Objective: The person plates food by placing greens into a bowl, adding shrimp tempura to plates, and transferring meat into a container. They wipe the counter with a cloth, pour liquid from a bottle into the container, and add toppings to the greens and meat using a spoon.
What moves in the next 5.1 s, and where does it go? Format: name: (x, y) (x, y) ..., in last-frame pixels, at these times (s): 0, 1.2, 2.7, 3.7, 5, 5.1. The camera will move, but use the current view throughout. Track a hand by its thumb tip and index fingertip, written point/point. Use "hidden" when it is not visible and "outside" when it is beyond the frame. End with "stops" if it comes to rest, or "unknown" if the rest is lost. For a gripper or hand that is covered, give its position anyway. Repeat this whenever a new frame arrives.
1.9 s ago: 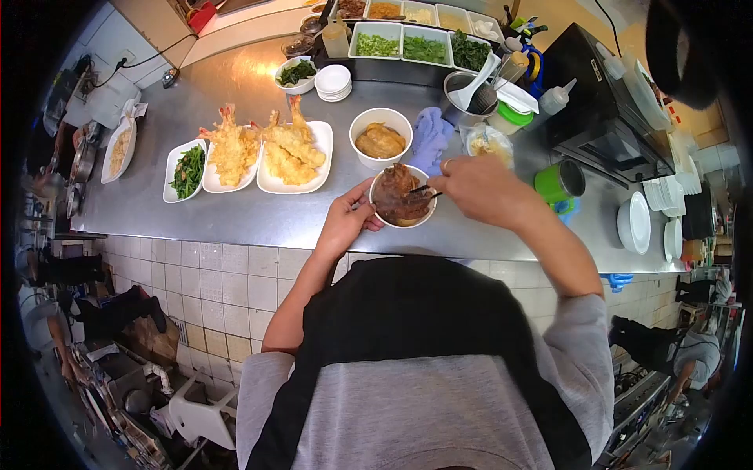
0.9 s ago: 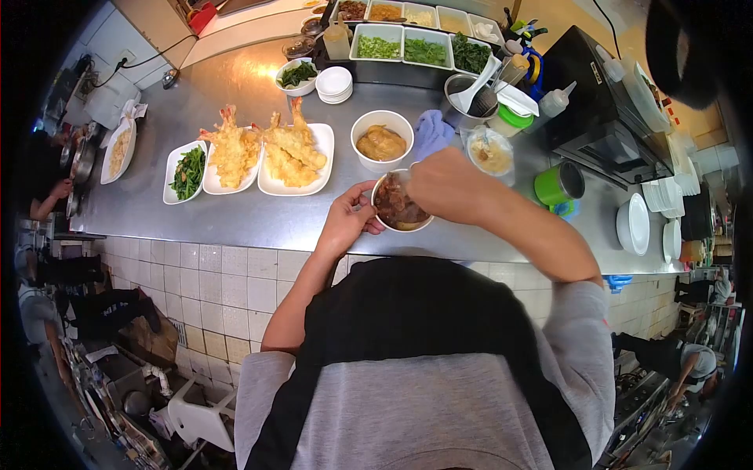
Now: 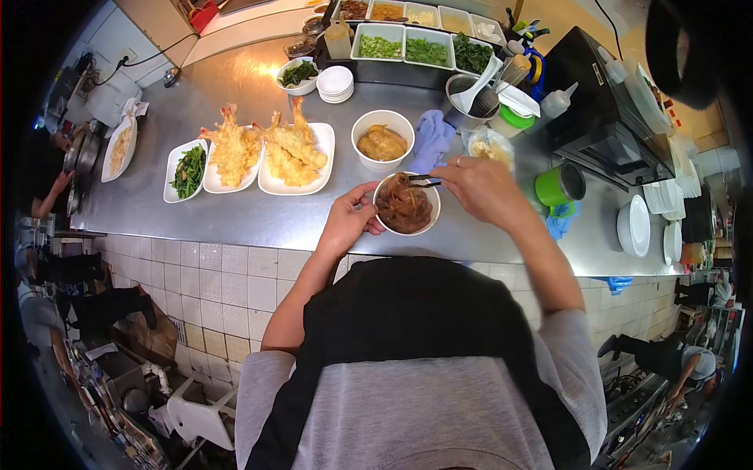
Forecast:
metal tongs with black tips: (425, 181) (424, 185) (432, 187) (431, 184) (450, 209) (452, 203)
right hand: (449, 185)/(438, 175) (447, 187)/(449, 186) (462, 196)/(458, 189) (461, 187)/(458, 180) (474, 216)/(463, 198) (481, 214)/(470, 195)

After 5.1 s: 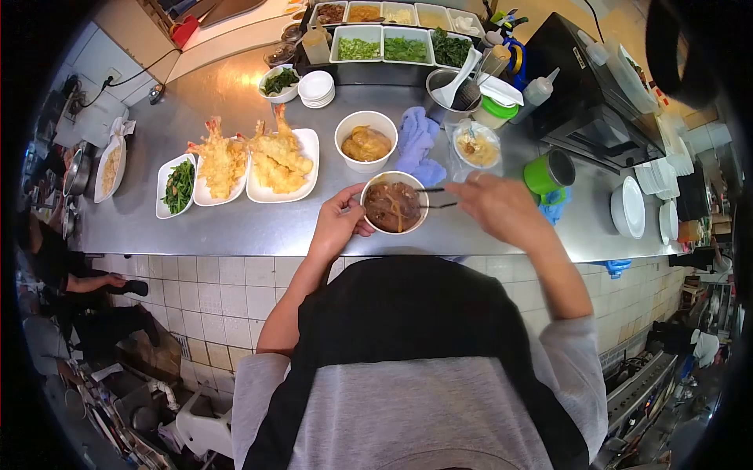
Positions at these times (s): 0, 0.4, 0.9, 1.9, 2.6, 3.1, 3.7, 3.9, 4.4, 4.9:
white paper bowl of braised meat: (394, 203) (394, 204) (373, 203) (375, 193) (376, 192) (373, 194) (356, 195) stops
metal tongs with black tips: (439, 197) (525, 105) (457, 88) hidden (459, 91) (459, 91) hidden hidden hidden hidden
orange-brown bottle with yellow cap: (495, 62) (495, 62) (495, 62) (436, 125) (431, 185) (527, 35) (495, 56) stops
translucent squeeze bottle of amber liquid: (315, 46) (315, 46) (315, 46) (315, 46) (315, 46) (315, 46) (315, 46) (314, 42) (345, 38) (389, 172)
left hand: (364, 209)/(367, 188) (362, 210)/(365, 188) (342, 213)/(345, 192) (345, 203)/(344, 184) (347, 203)/(345, 187) (343, 207)/(341, 189) (327, 210)/(324, 192) stops
right hand: (468, 207)/(455, 188) (544, 122)/(541, 114) (480, 70)/(471, 65) (443, 147)/(434, 111) (440, 209)/(433, 176) (521, 27)/(544, 25) (356, 45)/(364, 26) (307, 57)/(322, 32) (327, 45)/(329, 14) (398, 175)/(389, 165)

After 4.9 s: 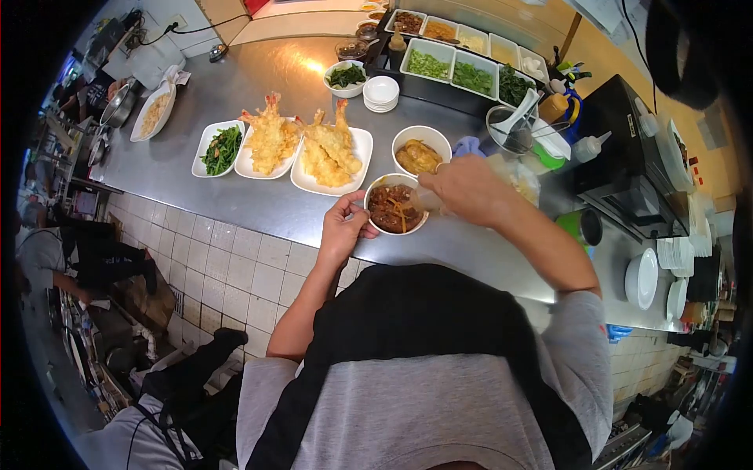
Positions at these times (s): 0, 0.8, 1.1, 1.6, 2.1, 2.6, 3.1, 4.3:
translucent squeeze bottle of amber liquid: (438, 195) (405, 41) (392, 47) (385, 49) stops
metal condiment jar lid: (351, 49) (351, 49) (351, 49) (358, 48) (342, 37) stops
left hand: (367, 211)/(366, 196) (314, 160)/(314, 146) (310, 56)/(315, 50) (354, 43)/(354, 43) (338, 34)/(341, 34) (337, 35)/(339, 34) (334, 34)/(337, 33) (346, 38)/(347, 40)
right hand: (445, 200)/(439, 188) (393, 48)/(412, 22) (379, 53)/(399, 33) (363, 23)/(365, 24) (361, 36)/(365, 38) (353, 44)/(356, 45) (348, 50)/(345, 58) (361, 57)/(357, 64)

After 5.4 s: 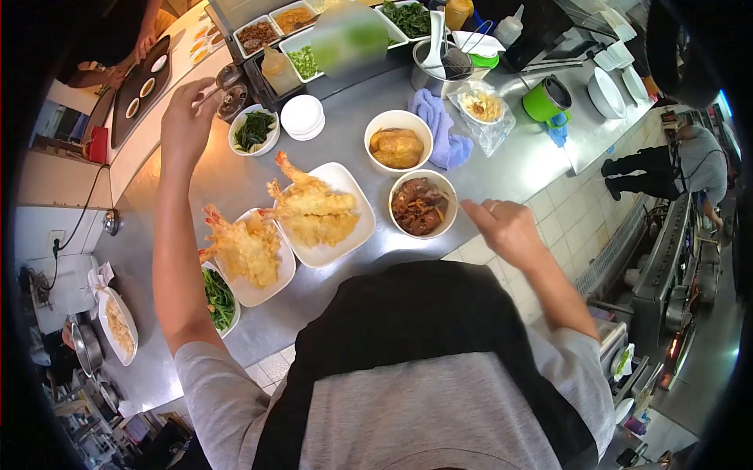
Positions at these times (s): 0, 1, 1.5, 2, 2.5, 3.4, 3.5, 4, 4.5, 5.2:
white paper bowl of braised meat: (422, 204) (422, 204) (422, 204) (422, 204) (422, 204) (422, 204) (422, 204) (422, 204) (438, 201) (462, 194)
small metal spoon: (447, 197) (259, 99) hidden hidden hidden hidden hidden hidden hidden hidden
metal condiment jar lid: (212, 96) (198, 113) (227, 98) (217, 100) (229, 95) (235, 91) (235, 93) (232, 102) stops
lavender-blue cloth: (440, 129) (440, 129) (440, 129) (440, 129) (440, 129) (440, 129) (440, 129) (434, 126) (476, 135) (467, 133)
left hand: (217, 95)/(212, 81) (295, 260)/(290, 243) (222, 99)/(223, 95) (214, 93)/(216, 96) (219, 94)/(221, 97) (227, 92)/(225, 93) (227, 94)/(224, 96) (304, 186)/(300, 171) (416, 222)/(409, 201) (440, 193)/(437, 182)
right hand: (483, 221)/(467, 207) (292, 104)/(296, 96) (226, 67)/(231, 64) (224, 68)/(226, 65) (217, 62)/(221, 61) (409, 38)/(409, 30) (447, 56)/(447, 47) (445, 153)/(451, 148) (499, 126)/(500, 117) (478, 168)/(478, 162)

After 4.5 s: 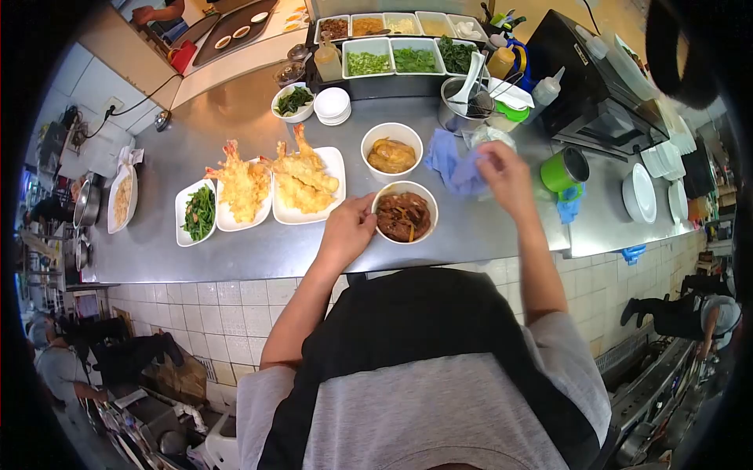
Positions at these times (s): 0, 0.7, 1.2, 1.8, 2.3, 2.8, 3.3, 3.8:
white paper bowl of braised meat: (405, 213) (431, 217) (435, 216) (432, 217) (433, 220) (424, 221) (435, 223) (430, 218)
lavender-blue cloth: (455, 162) (448, 159) (446, 154) (447, 159) (448, 158) (449, 172) (440, 162) (444, 158)
left hand: (371, 217)/(375, 199) (403, 202)/(408, 193) (406, 213)/(408, 205) (405, 218)/(403, 217) (409, 214)/(407, 206) (395, 217)/(396, 204) (411, 207)/(411, 198) (409, 201)/(409, 189)
right hand: (482, 161)/(485, 153) (447, 193)/(450, 188) (439, 191)/(441, 180) (453, 196)/(456, 190) (453, 198)/(456, 193) (463, 199)/(465, 193) (433, 198)/(435, 192) (432, 197)/(434, 191)

